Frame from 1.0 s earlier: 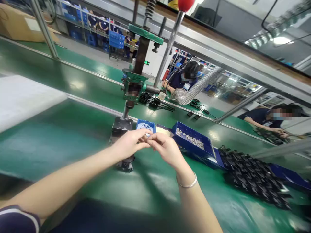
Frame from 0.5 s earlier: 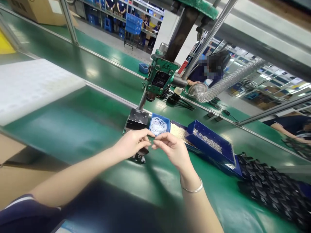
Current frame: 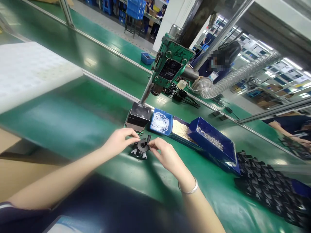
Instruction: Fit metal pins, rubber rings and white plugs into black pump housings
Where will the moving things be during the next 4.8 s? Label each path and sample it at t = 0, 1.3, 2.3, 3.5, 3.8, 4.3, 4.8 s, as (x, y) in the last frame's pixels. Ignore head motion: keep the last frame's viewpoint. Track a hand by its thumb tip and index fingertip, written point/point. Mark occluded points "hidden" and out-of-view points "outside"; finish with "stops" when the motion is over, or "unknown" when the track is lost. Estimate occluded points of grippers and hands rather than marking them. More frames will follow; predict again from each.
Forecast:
small metal pin: hidden hidden (198, 129) (150, 140) (149, 142) (153, 147) (142, 153)
left hand: (138, 138)/(138, 140) (135, 147)/(139, 145) (131, 150)/(142, 148) (144, 160)/(148, 138) stops
right hand: (152, 148)/(148, 147) (152, 158)/(147, 147) (197, 127)/(198, 129) (152, 141)/(150, 142) (151, 143)/(149, 143) (158, 148)/(154, 146) (148, 160)/(142, 154)

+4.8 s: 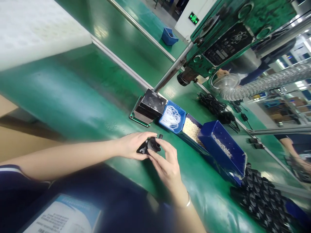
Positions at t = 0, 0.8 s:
left hand: (148, 156)/(157, 136) (147, 156)/(158, 143)

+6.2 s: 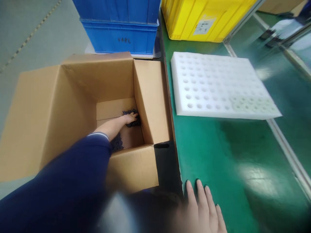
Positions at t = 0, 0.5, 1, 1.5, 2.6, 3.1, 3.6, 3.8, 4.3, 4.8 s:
pair of black pump housings: (131, 117) (123, 100) hidden hidden hidden hidden outside hidden hidden hidden
pair of black pump housings: (133, 122) (123, 115) outside outside hidden hidden hidden hidden outside outside
left hand: (138, 122)/(139, 119) (128, 114)/(130, 103) outside outside unknown
right hand: (186, 201)/(193, 182) (183, 206)/(192, 190) outside outside outside unknown

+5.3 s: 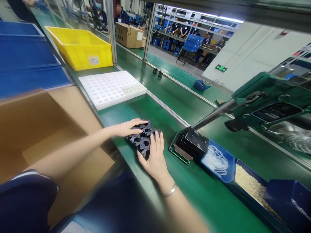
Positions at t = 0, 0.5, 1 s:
pair of black pump housings: (138, 131) (130, 125) (129, 123)
pair of black pump housings: (147, 142) (139, 135) (139, 134)
left hand: (143, 132)/(148, 122) (135, 125)/(141, 116) (135, 124)/(141, 116)
right hand: (140, 151)/(152, 134) (133, 144)/(143, 126) (133, 143)/(143, 125)

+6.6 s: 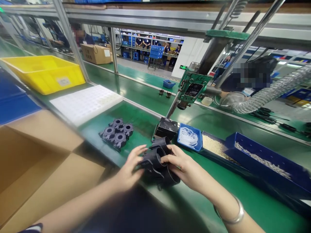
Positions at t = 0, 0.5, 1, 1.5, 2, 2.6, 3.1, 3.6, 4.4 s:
pair of black pump housings: (156, 155) (158, 163) (160, 155) (160, 153) (140, 148) (136, 144) (139, 141) (139, 141) (135, 143)
pair of black pump housings: (166, 175) (168, 178) (161, 175) (160, 172) (167, 162) (172, 160) (172, 164) (157, 159) (158, 152)
left hand: (144, 168)/(148, 161) (136, 158)/(138, 154) (155, 160)/(156, 146) (158, 159)/(161, 143) (136, 149)/(144, 140) (133, 144)/(140, 137) (159, 162)/(177, 163) (153, 156)/(160, 154) (123, 152)/(133, 131)
right hand: (168, 163)/(157, 164) (170, 172)/(162, 171) (172, 167)/(161, 165) (169, 165)/(164, 160) (174, 162)/(169, 159) (176, 158)/(175, 153) (174, 160)/(171, 153) (178, 154)/(176, 152) (127, 157)/(136, 137)

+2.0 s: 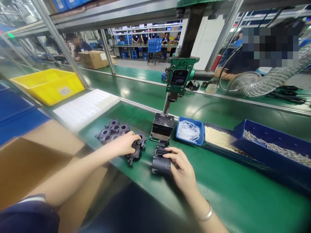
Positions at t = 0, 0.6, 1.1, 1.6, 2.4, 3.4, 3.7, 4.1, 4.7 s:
pair of black pump housings: (108, 130) (108, 130) (108, 130) (108, 130) (111, 128) (104, 124) stops
pair of black pump housings: (137, 148) (133, 144) (134, 140) (134, 140) (131, 143) (124, 134) stops
pair of black pump housings: (162, 161) (168, 158) (167, 162) (154, 157) (154, 150) stops
left hand: (131, 149)/(141, 139) (129, 144)/(136, 136) (153, 161)/(172, 160) (149, 155)/(157, 152) (120, 153)/(128, 130) (113, 146)/(120, 127) stops
right hand: (170, 159)/(164, 157) (171, 155)/(171, 150) (169, 158)/(167, 150) (175, 151)/(174, 149) (123, 158)/(131, 137) (114, 147)/(122, 131) (113, 147)/(120, 132) (114, 146)/(120, 131) (114, 144)/(118, 130)

